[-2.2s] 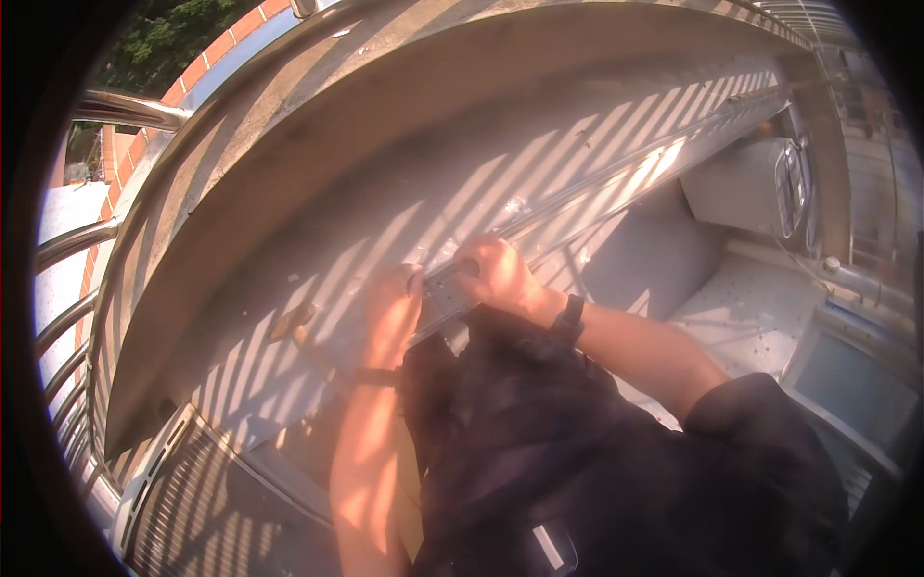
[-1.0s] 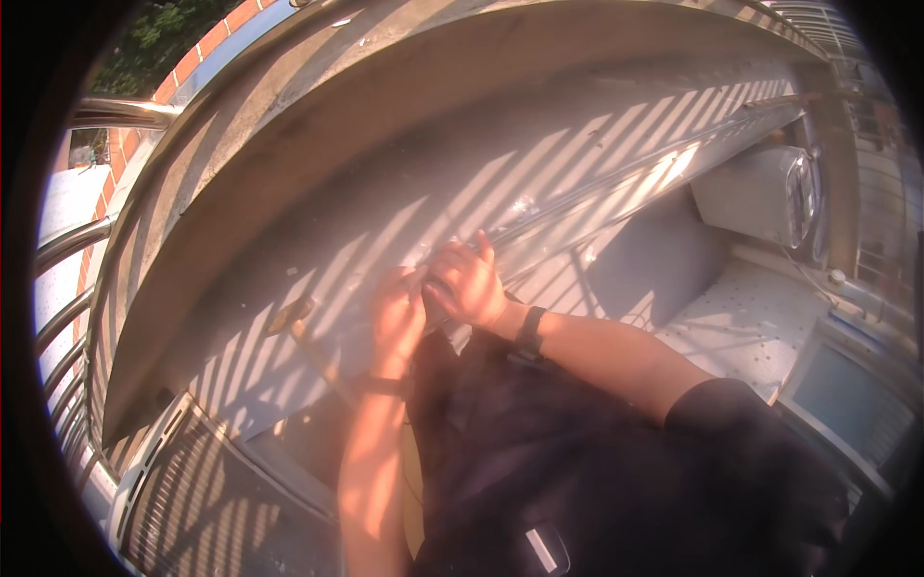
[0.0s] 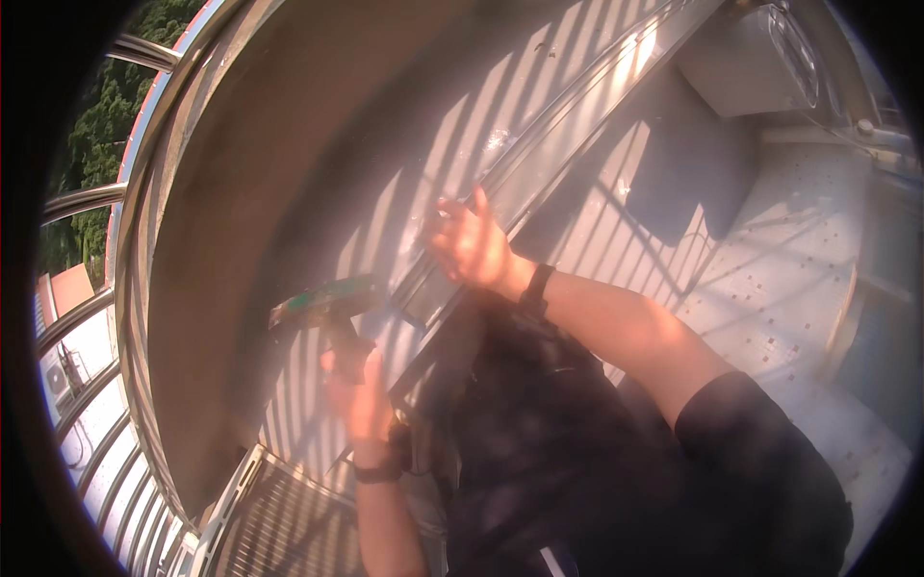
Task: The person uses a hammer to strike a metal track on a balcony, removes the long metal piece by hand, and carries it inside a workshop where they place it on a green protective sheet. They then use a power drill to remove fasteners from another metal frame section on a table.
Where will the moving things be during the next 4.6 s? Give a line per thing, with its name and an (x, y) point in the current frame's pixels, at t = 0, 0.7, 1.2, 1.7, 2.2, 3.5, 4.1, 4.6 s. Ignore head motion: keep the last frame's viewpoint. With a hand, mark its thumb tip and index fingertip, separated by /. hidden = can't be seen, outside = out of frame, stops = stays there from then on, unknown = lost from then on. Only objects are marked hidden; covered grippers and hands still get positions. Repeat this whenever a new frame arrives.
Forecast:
hammer with green head and wooden handle: (338, 325) (381, 290) (366, 266) (388, 273) (389, 275) (378, 275) (382, 312) (395, 289)
left hand: (367, 353)/(360, 350) (397, 303)/(385, 299) (388, 295)/(380, 299) (395, 300)/(386, 310) (401, 300)/(393, 303) (393, 301)/(389, 317) (397, 340)/(394, 340) (408, 319)/(402, 329)
right hand: (437, 250)/(436, 242) (434, 261)/(440, 251) (437, 256)/(443, 248) (434, 258)/(439, 249) (435, 256)/(439, 248) (432, 250)/(435, 243) (432, 233)/(419, 220) (443, 244)/(426, 232)

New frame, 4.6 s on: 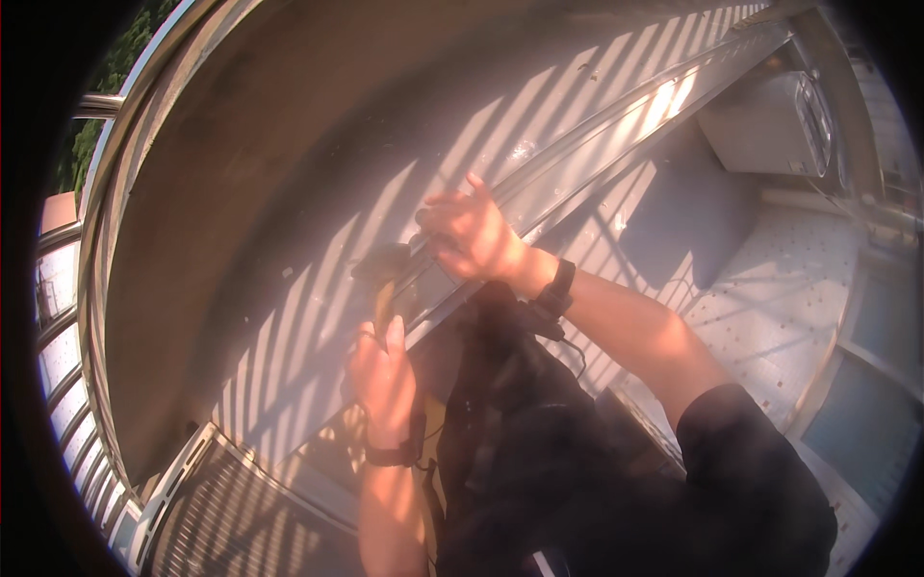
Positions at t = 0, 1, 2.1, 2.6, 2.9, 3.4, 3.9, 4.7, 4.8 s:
long aluminum track: (589, 153) (584, 153) (569, 169) (562, 173) (566, 166) (583, 167) stops
left hand: (392, 323)/(383, 332) (384, 329)/(384, 342) (388, 325)/(380, 330) (384, 325)/(384, 335) (385, 314)/(383, 320) (391, 309)/(382, 307) (381, 311)/(371, 304) (382, 307)/(379, 319) (385, 309)/(378, 319)
right hand: (443, 249)/(428, 233) (430, 244)/(437, 238) (436, 239)/(447, 241) (440, 249)/(442, 252) (436, 258)/(441, 245) (434, 265)/(442, 262) (439, 253)/(446, 242) (434, 261)/(447, 267) (433, 253)/(447, 264)

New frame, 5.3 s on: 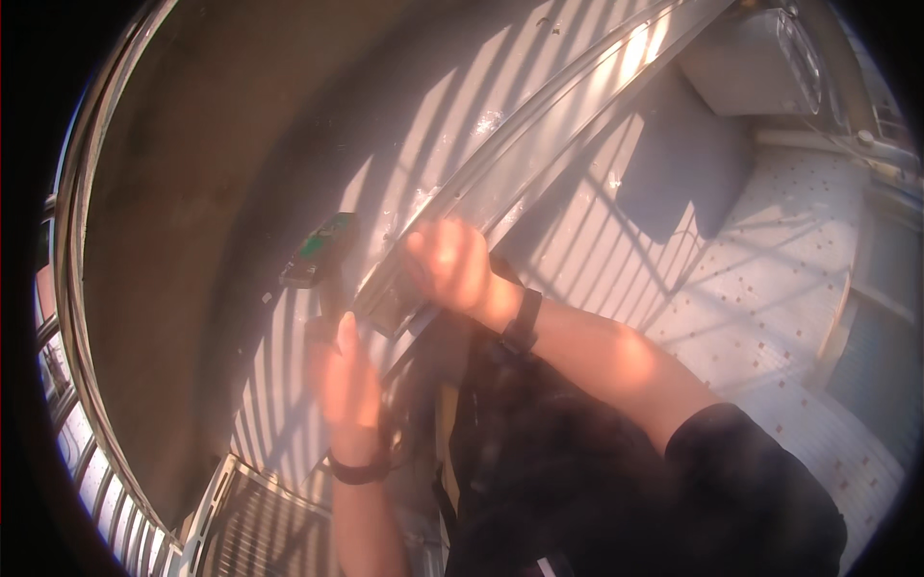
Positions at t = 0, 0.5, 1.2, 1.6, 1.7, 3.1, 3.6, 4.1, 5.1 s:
hammer with green head and wooden handle: (331, 276) (352, 265) (308, 262) (308, 341) (324, 348) (352, 304) (355, 314) (356, 314) (392, 298)
long aluminum track: (552, 121) (542, 116) (535, 114) (559, 121) (559, 121) (559, 121) (584, 101) (589, 85) (614, 76)
small thin metal piece: hidden hidden hidden (413, 209) (412, 205) (400, 163) stops
left hand: (348, 316)/(341, 319) (353, 313)/(342, 315) (330, 309)/(326, 322) (324, 373)/(332, 383) (339, 380)/(349, 390) (362, 339)/(351, 337) (359, 353)/(376, 366) (359, 351)/(379, 365) (427, 321)/(425, 317)
right hand: (410, 243)/(430, 257) (415, 252)/(417, 253) (415, 242)/(421, 249) (405, 218)/(413, 207) (393, 222)/(402, 220) (414, 160)/(415, 159) (470, 215)/(457, 166) (464, 260)/(435, 174) (458, 260)/(431, 177)

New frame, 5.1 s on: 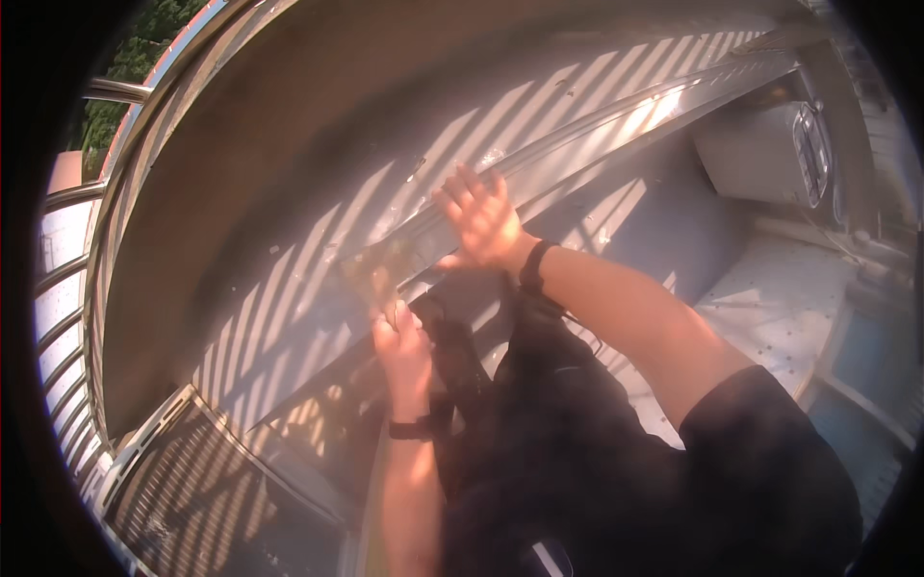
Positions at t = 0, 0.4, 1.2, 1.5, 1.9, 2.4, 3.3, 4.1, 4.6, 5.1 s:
hammer with green head and wooden handle: (380, 280) (372, 266) (366, 263) (396, 262) (389, 261) (387, 247) (379, 251) (372, 261) (339, 315) (356, 253)
long aluminum track: (589, 143) (604, 146) (560, 163) (564, 163) (553, 194) (533, 222) (525, 205) (536, 193) (573, 154) (592, 140)
left hand: (403, 305)/(402, 303) (398, 288)/(388, 286) (401, 291)/(388, 280) (433, 286)/(403, 283) (423, 295)/(394, 294) (408, 293)/(388, 287) (394, 300)/(374, 285) (387, 303)/(362, 284) (383, 340)/(376, 336) (380, 294)/(370, 290)
right hand: (441, 265)/(438, 192) (434, 256)/(419, 198) (416, 272)/(389, 230) (407, 278)/(378, 226) (410, 283)/(372, 215) (408, 278)/(374, 207) (415, 278)/(382, 216) (416, 278)/(381, 222) (451, 259)/(431, 195) (441, 258)/(426, 199)

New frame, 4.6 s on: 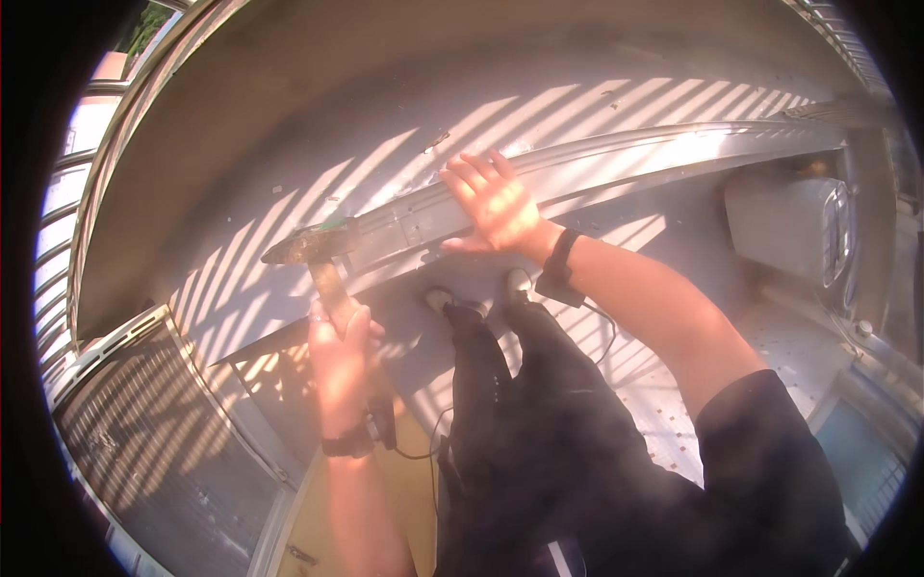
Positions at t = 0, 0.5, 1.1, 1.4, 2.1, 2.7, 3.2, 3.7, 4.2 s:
hammer with green head and wooden handle: (321, 268) (366, 201) (329, 256) (273, 278) (181, 326) hidden hidden hidden hidden
long aluminum track: (603, 160) (609, 160) (606, 160) (600, 162) (628, 162) (722, 150) (741, 135) (760, 146) (813, 190)
left hand: (359, 305)/(353, 300) (367, 256)/(358, 251) (343, 295)/(333, 296) (296, 302)/(288, 300) (324, 283)/(305, 269) (435, 238)/(420, 191) (398, 254)/(388, 231) (376, 294)/(363, 276) (395, 340)/(376, 335)
right hand: (450, 242)/(447, 171) (441, 238)/(442, 174) (440, 238)/(439, 178) (414, 227)/(415, 223) (477, 191)/(484, 173) (621, 245)/(616, 247) (715, 149)/(696, 154) (759, 156)/(730, 164) (802, 245)/(794, 228)

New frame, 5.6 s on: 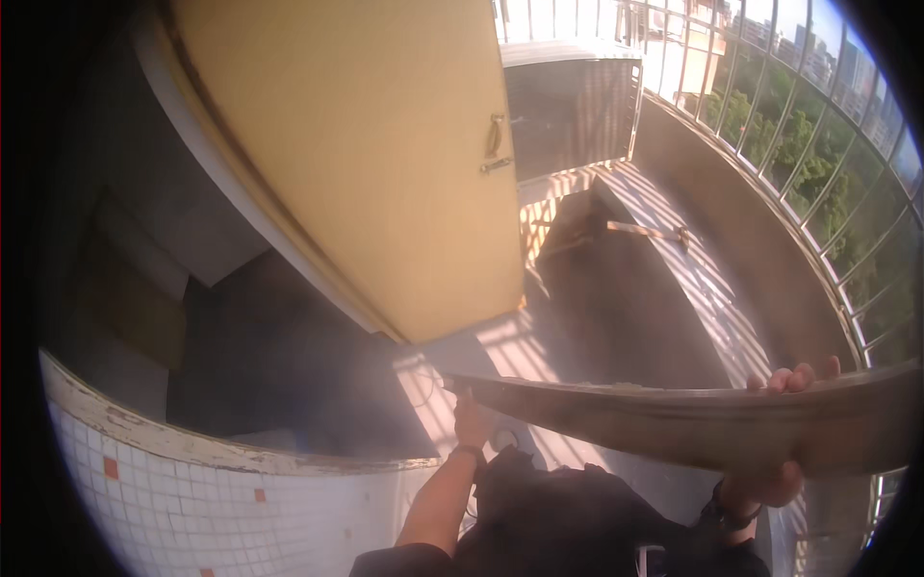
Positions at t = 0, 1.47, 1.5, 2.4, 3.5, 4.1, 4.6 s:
long aluminum track: (693, 426) (295, 275) (286, 277) (196, 290) (141, 279) (128, 308) (131, 285)
left hand: (490, 416)/(464, 393) (262, 319)/(266, 320) (256, 320)/(260, 320) (196, 310)/(201, 310) (151, 369)/(152, 372) (139, 352)/(140, 354) (139, 323)/(140, 324)
right hand: (788, 466)/(819, 350) (270, 257)/(297, 228) (262, 258)/(289, 231) (176, 275)/(184, 261) (121, 337)/(119, 333) (125, 350)/(128, 350) (127, 316)/(132, 318)

